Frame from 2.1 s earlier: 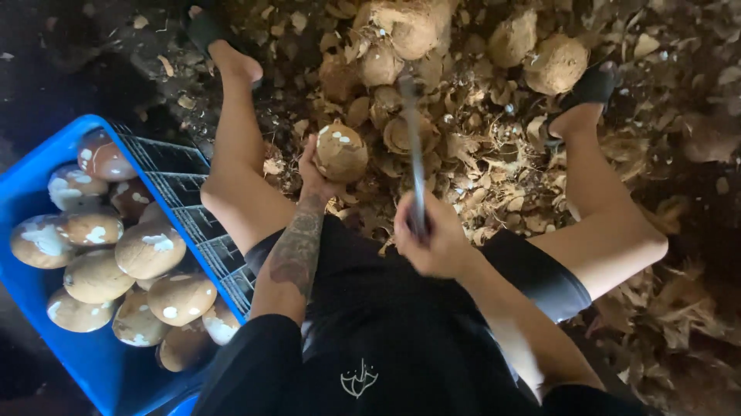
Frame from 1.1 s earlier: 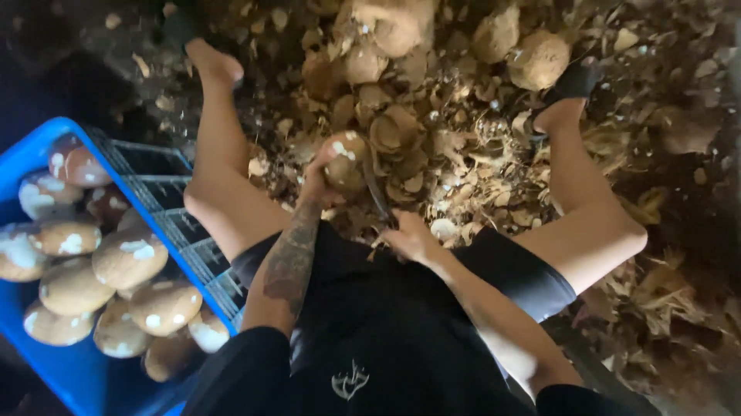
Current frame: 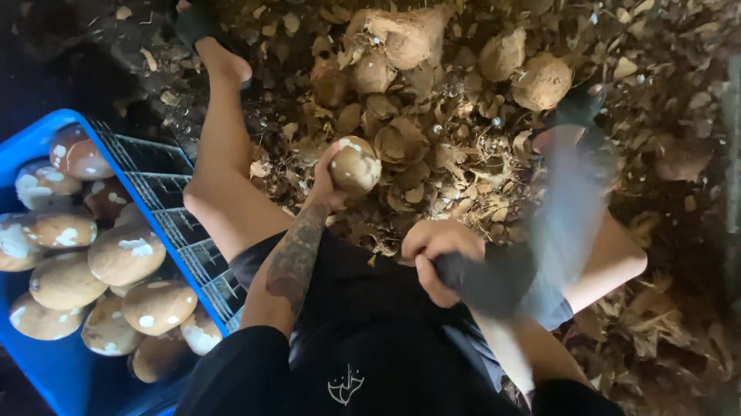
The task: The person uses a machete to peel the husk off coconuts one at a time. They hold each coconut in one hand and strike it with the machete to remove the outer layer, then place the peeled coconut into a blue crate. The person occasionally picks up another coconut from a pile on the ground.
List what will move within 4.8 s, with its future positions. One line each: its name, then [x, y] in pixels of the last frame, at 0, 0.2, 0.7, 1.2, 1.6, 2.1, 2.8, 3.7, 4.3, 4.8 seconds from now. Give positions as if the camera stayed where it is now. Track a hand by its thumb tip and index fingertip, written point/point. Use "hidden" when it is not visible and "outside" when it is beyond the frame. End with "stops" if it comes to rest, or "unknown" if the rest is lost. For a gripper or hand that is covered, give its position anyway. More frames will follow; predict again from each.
brown coconut with white patches: [354, 165] [350, 161] [345, 165] [341, 166] [336, 163] [339, 155] [348, 165] [346, 163] [29, 285] outside
curved machete: [544, 237] [385, 191] [486, 267] [516, 278] [427, 173] [381, 198] [525, 180] [449, 171] [212, 309] outside
left hand: [335, 138]/[353, 150] [332, 136]/[348, 145] [321, 143]/[342, 147] [314, 142]/[338, 147] [300, 143]/[328, 137] [315, 139]/[336, 131] [316, 144]/[343, 140] [321, 141]/[340, 143] outside/[5, 248] outside
right hand: [411, 253]/[422, 264] [398, 241]/[396, 240] [399, 246]/[402, 244] [404, 243]/[420, 246] [412, 234]/[414, 238] [390, 255]/[393, 256] [419, 256]/[433, 255] [424, 247]/[425, 247] [303, 338]/[307, 340] [264, 412]/[268, 415]

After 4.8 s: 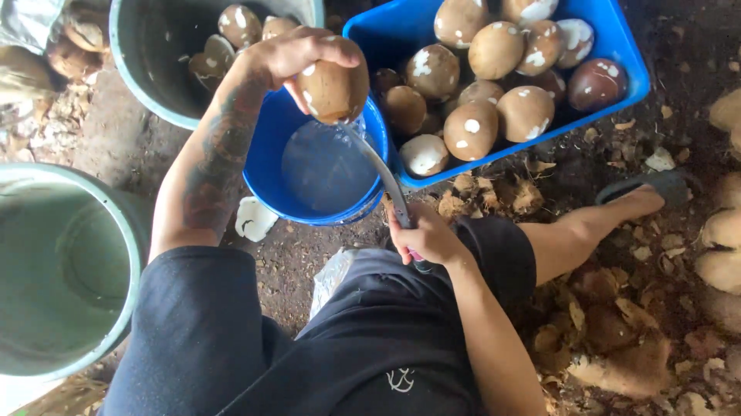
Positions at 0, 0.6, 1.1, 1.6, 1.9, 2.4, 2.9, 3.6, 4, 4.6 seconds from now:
brown coconut with white patches: [333, 83] [313, 98] [306, 95] [299, 98] [296, 101] [286, 93] [272, 95] [271, 100] [456, 47] [578, 310]
curved machete: [386, 179] [365, 180] [352, 187] [353, 186] [347, 186] [345, 183] [336, 191] [336, 193] [517, 227] outside
left hand: [354, 60]/[357, 55] [339, 80]/[342, 80] [305, 85]/[342, 78] [311, 93]/[335, 87] [297, 93]/[331, 88] [282, 84]/[321, 81] [293, 85]/[304, 71] [290, 81]/[307, 77] outside/[488, 38] [610, 294]/[591, 312]
right hand: [396, 236]/[401, 244] [382, 241]/[385, 246] [375, 233]/[379, 238] [365, 247]/[370, 261] [364, 240]/[369, 255] [364, 246]/[367, 258] [358, 251]/[361, 262] [357, 253]/[363, 265] [427, 285]/[455, 284] [559, 397]/[560, 408]

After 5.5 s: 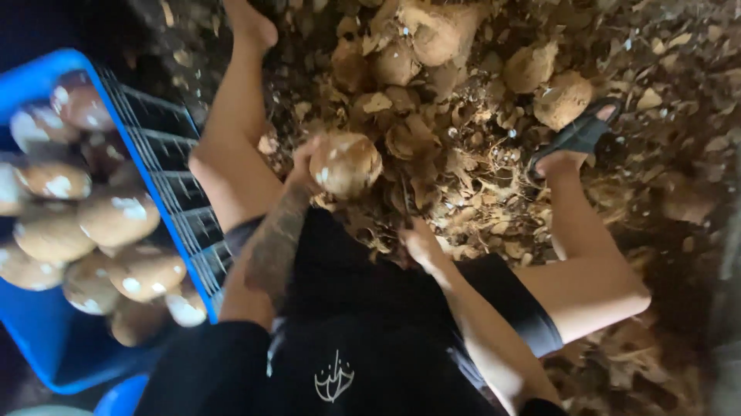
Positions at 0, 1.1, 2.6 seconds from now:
brown coconut with white patches: [345, 165] [342, 150] [352, 162]
curved machete: [406, 196] [503, 222] [390, 195]
left hand: [318, 129]/[333, 146] [333, 136]/[345, 138] [353, 150]/[350, 134]
right hand: [397, 235]/[393, 239] [396, 259]/[407, 266] [392, 231]/[392, 228]

